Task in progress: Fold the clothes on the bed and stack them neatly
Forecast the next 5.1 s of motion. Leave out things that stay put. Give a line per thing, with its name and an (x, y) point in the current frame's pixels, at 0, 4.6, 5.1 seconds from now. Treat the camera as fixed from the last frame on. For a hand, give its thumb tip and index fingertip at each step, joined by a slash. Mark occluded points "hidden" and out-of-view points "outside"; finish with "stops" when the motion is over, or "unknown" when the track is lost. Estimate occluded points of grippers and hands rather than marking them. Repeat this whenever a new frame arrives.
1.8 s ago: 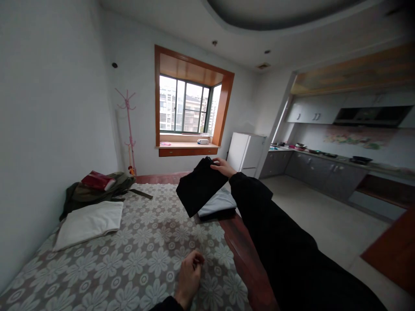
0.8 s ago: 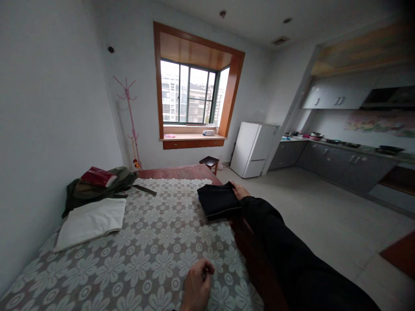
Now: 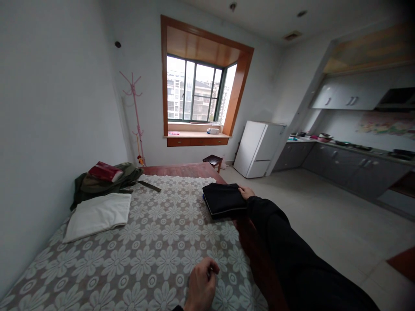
white T-shirt with dark print: (99, 214) outside outside
right hand: (239, 189)/(238, 186) outside outside

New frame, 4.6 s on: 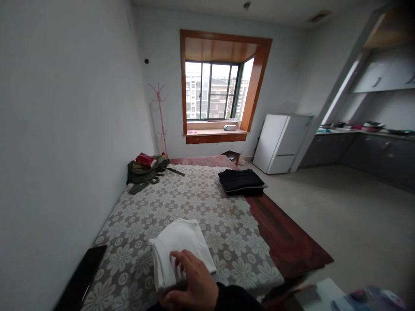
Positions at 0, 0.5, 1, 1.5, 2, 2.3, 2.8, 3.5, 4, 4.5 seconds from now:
white T-shirt with dark print: (182, 251) (170, 270) (194, 273) (192, 251) (186, 240) (184, 209) (183, 220) (182, 220) (185, 221) (186, 250)
right hand: (166, 304)/(171, 260) (203, 244)/(198, 241) (260, 258)/(254, 248) (252, 240)/(241, 217) (238, 234)/(227, 214) (232, 208)/(225, 191) unknown

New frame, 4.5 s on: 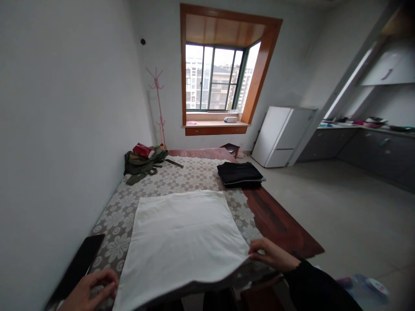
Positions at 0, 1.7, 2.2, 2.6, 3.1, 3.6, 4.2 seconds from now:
white T-shirt with dark print: (183, 239) (185, 248) (195, 289) (192, 271) (188, 233) (188, 234) (187, 221)
right hand: (249, 255)/(250, 260) (264, 262)/(266, 259) outside (255, 282)/(248, 277) (214, 196)/(214, 194) (215, 196)/(211, 195) (216, 182)/(211, 179)

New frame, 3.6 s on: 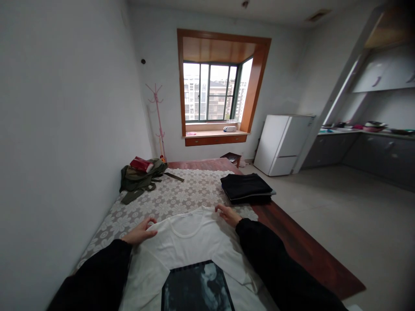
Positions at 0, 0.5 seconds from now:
white T-shirt with dark print: (192, 266) (189, 253)
left hand: (158, 231)/(157, 226) (138, 221)/(143, 214)
right hand: (220, 215)/(216, 213) (222, 200)/(215, 195)

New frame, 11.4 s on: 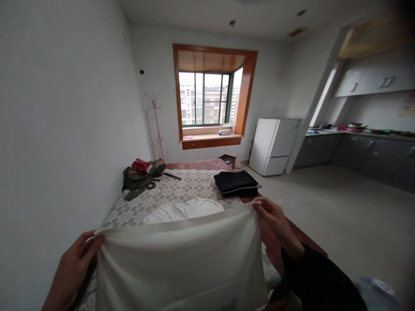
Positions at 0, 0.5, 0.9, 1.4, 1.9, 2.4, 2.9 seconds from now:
white T-shirt with dark print: (183, 259) (186, 237) (185, 237) (186, 233) (186, 238) (185, 227) (184, 228)
right hand: (254, 205)/(252, 204) (219, 204)/(218, 201) (221, 201)/(218, 198) (220, 203)/(216, 200) (211, 203)/(210, 200) (209, 191)/(207, 190) (203, 191)/(205, 190)

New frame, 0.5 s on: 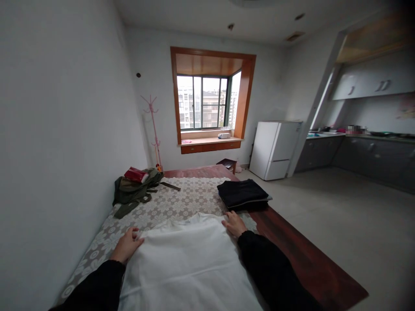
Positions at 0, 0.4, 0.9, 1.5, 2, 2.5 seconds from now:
white T-shirt with dark print: (187, 266) (186, 266) (187, 261) (186, 268) (185, 252) (184, 252)
left hand: (142, 238)/(139, 233) (142, 232)/(140, 230) (141, 233)/(142, 227) (151, 230)/(147, 226) (146, 218)/(145, 214) (151, 215)/(149, 209)
right hand: (224, 220)/(224, 217) (227, 217)/(223, 213) (225, 219)/(221, 214) (215, 219)/(213, 215) (212, 205)/(209, 202) (205, 203)/(208, 202)

